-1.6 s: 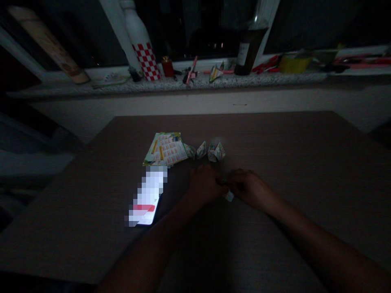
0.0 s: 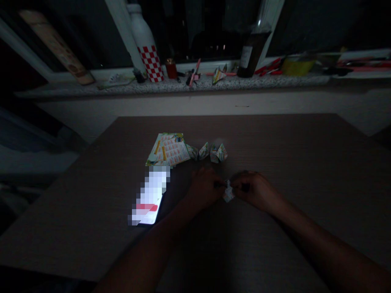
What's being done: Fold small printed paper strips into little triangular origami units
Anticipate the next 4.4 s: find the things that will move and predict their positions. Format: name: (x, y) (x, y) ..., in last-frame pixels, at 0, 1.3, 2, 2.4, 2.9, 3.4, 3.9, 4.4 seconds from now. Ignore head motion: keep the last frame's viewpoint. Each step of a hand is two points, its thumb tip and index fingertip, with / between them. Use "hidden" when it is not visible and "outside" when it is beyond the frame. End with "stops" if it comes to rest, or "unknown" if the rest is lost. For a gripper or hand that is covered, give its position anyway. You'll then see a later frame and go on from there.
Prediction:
small folded printed paper: (229, 192) (231, 180) (231, 190) (233, 189) (232, 189) (232, 186) stops
left hand: (224, 188)/(226, 186) (228, 184)/(230, 183) (224, 186)/(226, 184) (225, 193)/(228, 190) (230, 200)/(231, 189) (232, 194)/(230, 192) (226, 189)/(224, 187) (226, 183)/(222, 183)
right hand: (236, 189)/(234, 191) (236, 186)/(231, 179) (234, 182)/(229, 182) (237, 184)/(231, 182) (240, 195)/(234, 190) (241, 194)/(235, 190) (240, 189)/(236, 189) (238, 184)/(236, 185)

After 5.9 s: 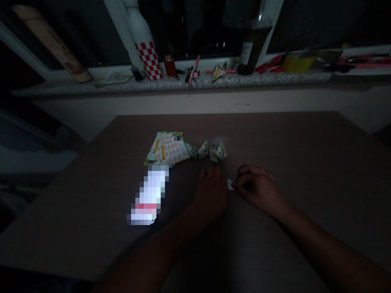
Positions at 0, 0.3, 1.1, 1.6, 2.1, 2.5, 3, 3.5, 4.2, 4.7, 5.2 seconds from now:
small folded printed paper: (230, 185) (232, 184) (232, 185) (232, 180) (231, 184) (236, 187) hidden hidden (237, 190) stops
left hand: (226, 185)/(223, 183) (227, 185)/(223, 182) (225, 184)/(223, 183) (224, 179)/(222, 185) (227, 181)/(222, 187) (232, 191)/(233, 187) (238, 193)/(234, 194) (234, 193)/(232, 193) (233, 192)/(230, 191) (231, 190)/(231, 191) (234, 191)/(236, 192)
right hand: (234, 185)/(237, 188) (233, 185)/(238, 188) (242, 186)/(240, 185) (238, 187)/(231, 178) (238, 189)/(233, 185) (240, 190)/(237, 191) (241, 193)/(237, 195) (242, 194)/(237, 195) (245, 193)/(240, 193) stops

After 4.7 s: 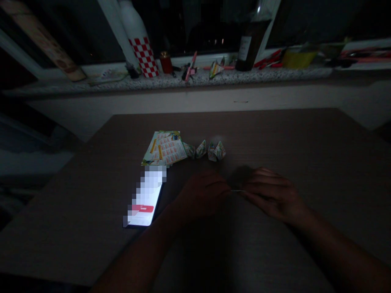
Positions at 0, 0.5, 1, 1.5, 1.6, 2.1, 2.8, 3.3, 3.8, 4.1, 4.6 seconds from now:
small folded printed paper: (237, 191) (238, 193) (238, 190) hidden hidden hidden (235, 195) (235, 193) (240, 194) (241, 194) (243, 197)
left hand: (229, 193)/(229, 194) (232, 194)/(234, 195) (231, 192)/(233, 193) (237, 197)/(236, 197) (236, 196)/(235, 196) (235, 195)/(234, 195) (227, 195)/(226, 195) (232, 200)/(232, 187) (232, 195)/(233, 195) (232, 196)/(234, 196) (235, 201)/(235, 198)
right hand: (245, 195)/(242, 195) (244, 197)/(242, 197) (245, 196)/(242, 193) (244, 200)/(239, 200) (244, 200)/(238, 200) (245, 198)/(239, 201) (246, 199)/(242, 199) (246, 197)/(241, 197) (244, 197)/(240, 196) (247, 198)/(244, 197) (247, 200)/(246, 203)

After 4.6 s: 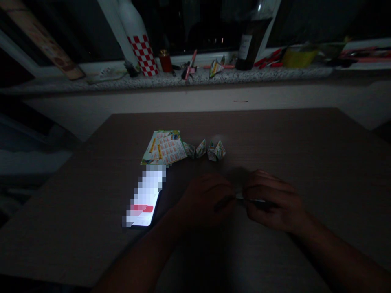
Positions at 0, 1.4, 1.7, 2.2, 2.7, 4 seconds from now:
small folded printed paper: (243, 198) (250, 209) (252, 211) (251, 212) (250, 209) (247, 207)
left hand: (234, 201)/(234, 199) (240, 209)/(237, 208) (240, 211)/(236, 210) (240, 212)/(236, 211) (239, 209)/(235, 209) (239, 209)/(236, 205)
right hand: (247, 201)/(246, 204) (244, 212)/(248, 216) (245, 213)/(249, 218) (244, 215)/(247, 219) (241, 212)/(243, 214) (244, 208)/(247, 213)

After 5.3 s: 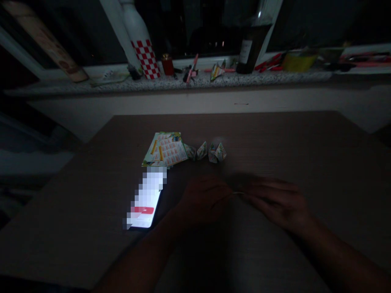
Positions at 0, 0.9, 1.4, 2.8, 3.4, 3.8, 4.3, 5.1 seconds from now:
small folded printed paper: (237, 193) (236, 186) (236, 183) (235, 184) (235, 186) (237, 191) (239, 190) (243, 196)
left hand: (229, 197)/(233, 196) (228, 194)/(231, 188) (229, 189)/(230, 187) (230, 192)/(229, 185) (227, 184)/(228, 177) (230, 183)/(229, 176) (234, 185)/(235, 183) (238, 192)/(236, 189)
right hand: (247, 197)/(241, 196) (239, 189)/(239, 185) (238, 186)/(237, 179) (237, 190)/(234, 181) (238, 186)/(236, 180) (238, 188)/(235, 184) (238, 188)/(236, 188) (235, 192)/(238, 194)

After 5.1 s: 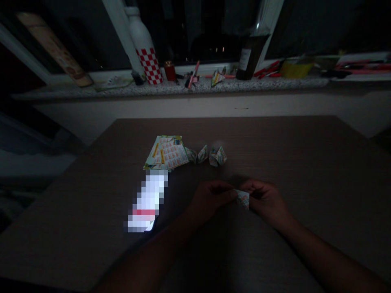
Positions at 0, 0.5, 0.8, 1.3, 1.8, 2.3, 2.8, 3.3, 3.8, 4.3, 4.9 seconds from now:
small folded printed paper: (243, 199) (244, 201) (244, 204) (230, 183) (237, 190) (235, 188) (239, 190) (238, 195) (237, 196) (238, 200) (237, 195)
left hand: (239, 195)/(237, 192) (241, 198)/(239, 195) (242, 202)/(238, 200) (225, 180)/(224, 184) (233, 196)/(234, 181) (234, 197)/(232, 194) (237, 194)/(235, 200) (238, 197)/(236, 191) (234, 191)/(235, 192) (237, 194)/(237, 196) (234, 189)/(234, 190)
right hand: (236, 195)/(239, 197) (236, 198)/(242, 200) (235, 203)/(243, 201) (238, 198)/(239, 186) (244, 194)/(241, 194) (244, 196)/(239, 193) (243, 197)/(239, 195) (242, 198)/(241, 195) (239, 196)/(238, 200) (240, 199)/(236, 201) (238, 198)/(243, 206)

